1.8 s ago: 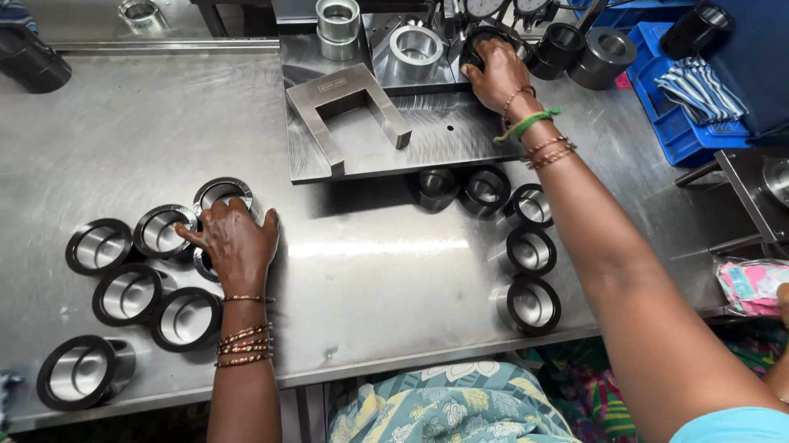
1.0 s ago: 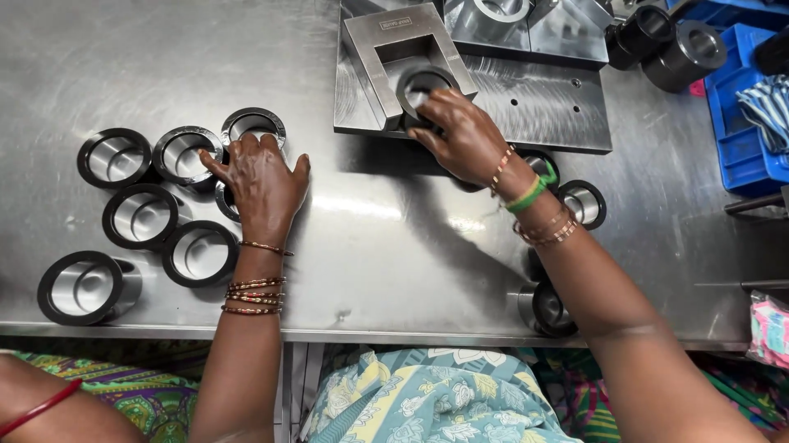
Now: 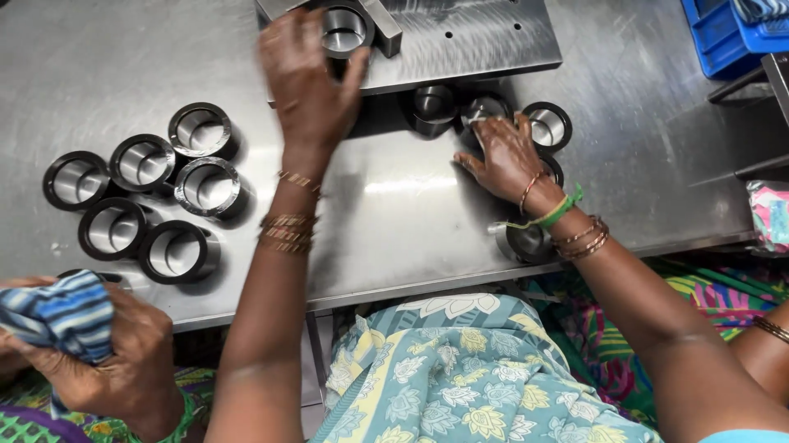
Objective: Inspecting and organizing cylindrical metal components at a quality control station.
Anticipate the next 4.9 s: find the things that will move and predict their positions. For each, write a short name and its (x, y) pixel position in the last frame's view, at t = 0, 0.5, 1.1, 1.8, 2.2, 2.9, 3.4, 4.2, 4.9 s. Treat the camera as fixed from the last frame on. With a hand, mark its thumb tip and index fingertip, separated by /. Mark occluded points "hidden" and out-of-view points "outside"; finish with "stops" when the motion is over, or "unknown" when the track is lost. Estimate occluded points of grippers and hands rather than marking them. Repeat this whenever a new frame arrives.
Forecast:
black flanged metal bushing: (341, 31) (375, 48) (316, 126) (273, 127) (255, 122) (239, 115) stops
black flanged metal bushing: (485, 116) (468, 161) (470, 159) (514, 64) outside outside (492, 28) (361, 32) (381, 66)
left hand: (364, 50)/(319, 16) (416, 67)/(390, 72) (353, 150)/(332, 150) (312, 145)/(284, 142) (297, 135)/(274, 135) (293, 133)/(273, 135) (284, 131)/(262, 132) (282, 133)/(264, 133) (280, 136)/(255, 124)
right hand: (458, 159)/(475, 122) (450, 198)/(459, 183) (454, 198)/(460, 177) (500, 106)/(510, 81) outside outside (481, 67)/(494, 41) (354, 82)/(359, 56) (375, 112)/(376, 84)

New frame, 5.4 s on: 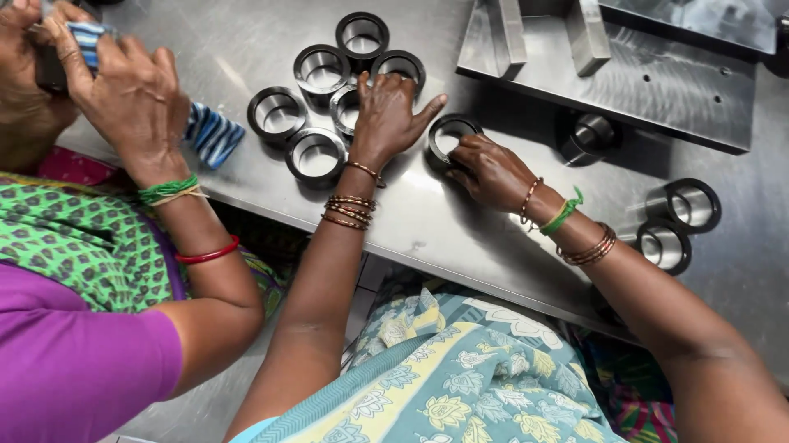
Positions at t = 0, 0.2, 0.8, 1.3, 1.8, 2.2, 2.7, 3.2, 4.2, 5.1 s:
black flanged metal bushing: (454, 140) (433, 128) (422, 124) stops
black flanged metal bushing: (588, 135) (588, 135) (588, 135) (588, 135) (588, 135) (588, 135) (588, 135) (588, 135) (593, 172) (721, 9)
left hand: (444, 96)/(411, 92) (446, 107)/(410, 87) (416, 114)/(409, 98) (411, 110)/(405, 94) (413, 96)/(405, 87) (395, 100)/(405, 84) (383, 105)/(402, 87) (385, 108)/(398, 108) (389, 119)/(397, 112) (394, 127)/(404, 129)
right hand: (452, 177)/(450, 158) (455, 161)/(442, 139) (568, 171)/(583, 142) (568, 176)/(576, 148) (563, 174)/(574, 150) (564, 172)/(577, 149) (564, 172)/(577, 148) (563, 169)/(576, 144) (587, 191)/(603, 168) (681, 25)/(706, 11)

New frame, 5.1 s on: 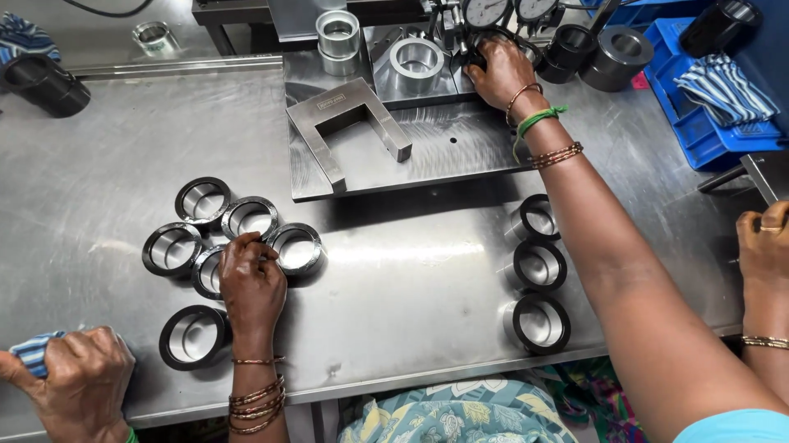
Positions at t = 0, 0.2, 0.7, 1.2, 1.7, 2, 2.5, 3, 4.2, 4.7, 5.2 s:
black flanged metal bushing: (488, 49) (489, 48) (447, 147) (347, 165) (339, 145) (320, 160) (354, 156) hidden hidden (274, 341) (276, 338)
black flanged metal bushing: (540, 217) (540, 217) (540, 217) (540, 217) (540, 217) (540, 217) (540, 217) (555, 241) (496, 270) (500, 246) (511, 95)
left hand: (262, 262)/(274, 258) (262, 261)/(273, 258) (252, 271)/(259, 268) (246, 275)/(259, 271) (249, 273)/(261, 270) (237, 302)/(238, 292) (344, 172)/(319, 144) (383, 179)/(344, 149) unknown
right hand: (469, 68)/(480, 50) (469, 69)/(478, 48) (438, 179)/(452, 160) (348, 204)/(357, 186) (340, 186)/(335, 156) (450, 227)/(450, 177) (534, 259)/(543, 246) (532, 264)/(542, 252) (483, 307)/(488, 287) (498, 281)/(497, 254) (493, 123)/(508, 102)

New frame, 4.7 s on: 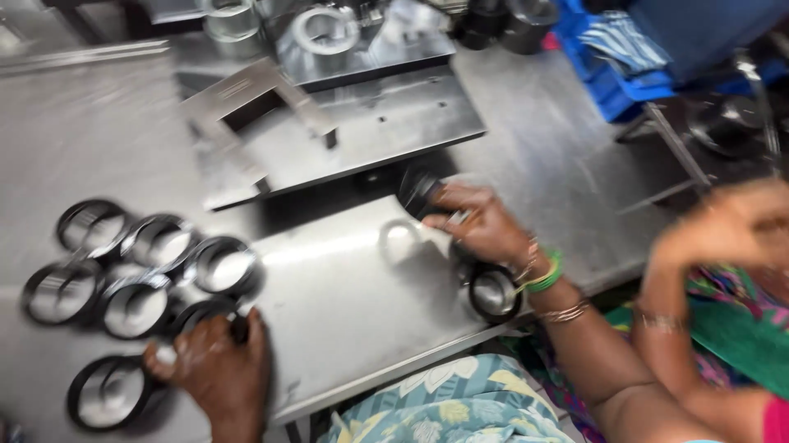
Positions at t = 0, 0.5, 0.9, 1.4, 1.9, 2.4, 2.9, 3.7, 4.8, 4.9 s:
black flanged metal bushing: (210, 324) (211, 320) (213, 313) (201, 325) (199, 322) (207, 319) (200, 323) (188, 331) stops
black flanged metal bushing: (423, 193) (419, 48) (409, 17) (406, 70) (318, 159) (275, 125) (262, 147) (326, 206) (277, 290) (278, 286)
black flanged metal bushing: (479, 232) (479, 232) (479, 232) (479, 232) (479, 232) (479, 232) (479, 232) (464, 231) (423, 32) (417, 16)
left hand: (253, 313)/(228, 327) (259, 308)/(236, 317) (258, 306)/(236, 317) (253, 308)/(232, 317) (252, 303)/(231, 311) (255, 302)/(235, 311) (242, 268)/(214, 274) (361, 207)/(333, 220) (317, 295)/(290, 307) (319, 294)/(290, 303)
right hand: (425, 226)/(422, 203) (405, 78)/(417, 56) (393, 40)/(400, 17) (395, 96)/(410, 67) (324, 199)/(327, 176) (280, 168)/(283, 144) (408, 250)/(420, 211) (439, 252)/(449, 234) (407, 57)/(417, 36) (399, 41)/(409, 20)

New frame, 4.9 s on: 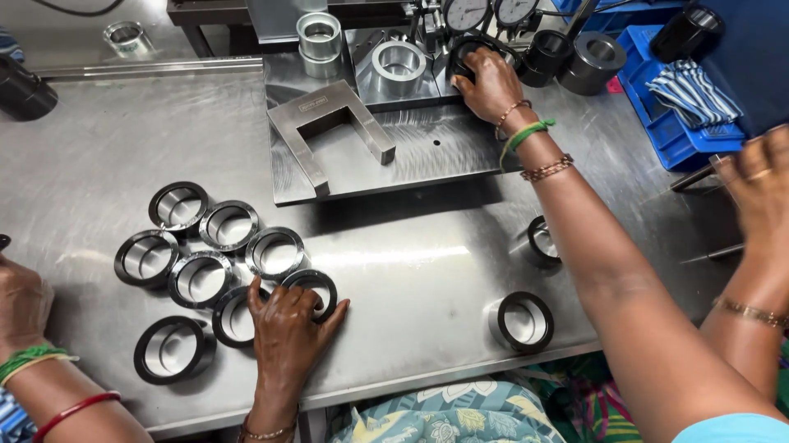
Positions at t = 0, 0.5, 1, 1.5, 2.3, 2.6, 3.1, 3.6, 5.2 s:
black flanged metal bushing: (472, 58) (457, 57) (356, 167) (333, 137) (337, 154) (338, 137) (376, 234) (283, 206) (299, 195)
black flanged metal bushing: (544, 239) (544, 239) (544, 239) (544, 239) (540, 237) (503, 236) (488, 231) (480, 195) (469, 77)
left hand: (344, 308)/(317, 312) (342, 286)/(289, 240) (336, 299)/(297, 247) (315, 334)/(297, 275) (366, 183)/(331, 146) (392, 154)/(351, 144) (407, 246)/(384, 249) (318, 229)/(301, 212) (343, 228)/(318, 209)
right hand: (453, 80)/(465, 61) (439, 77)/(453, 58) (359, 206)/(371, 187) (332, 177)/(339, 158) (496, 252)/(525, 234) (477, 259)/(486, 238) (467, 259)/(475, 239) (469, 221)/(472, 198) (666, 128)/(658, 128)

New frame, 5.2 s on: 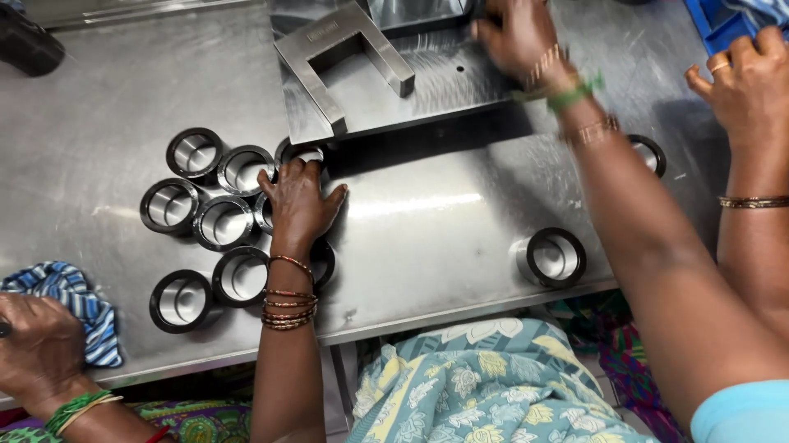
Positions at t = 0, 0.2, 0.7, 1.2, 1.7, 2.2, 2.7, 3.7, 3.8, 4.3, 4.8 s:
black flanged metal bushing: (555, 257) (555, 257) (555, 257) (555, 257) (555, 257) (555, 257) (552, 254) outside outside outside (346, 113)
black flanged metal bushing: (491, 15) (446, 94) (351, 86) (343, 75) (382, 200) (327, 202) stops
left hand: (346, 194)/(320, 173) (343, 195)/(316, 173) (339, 193)/(314, 172) (337, 192)/(312, 172) (341, 166)/(328, 189) (326, 197)/(330, 166) (320, 192)/(327, 155) (311, 197)/(305, 167) (310, 198)/(305, 168) (306, 199)/(304, 170) (301, 200)/(304, 170)
right hand: (734, 66)/(724, 66) (435, 131)/(436, 102) (350, 127)/(350, 102) (341, 117)/(346, 96) (397, 226)/(393, 209) (465, 220)/(470, 205) (529, 273)/(548, 255) (474, 2)/outside outside (459, 20)/outside (355, 153)/(353, 126)

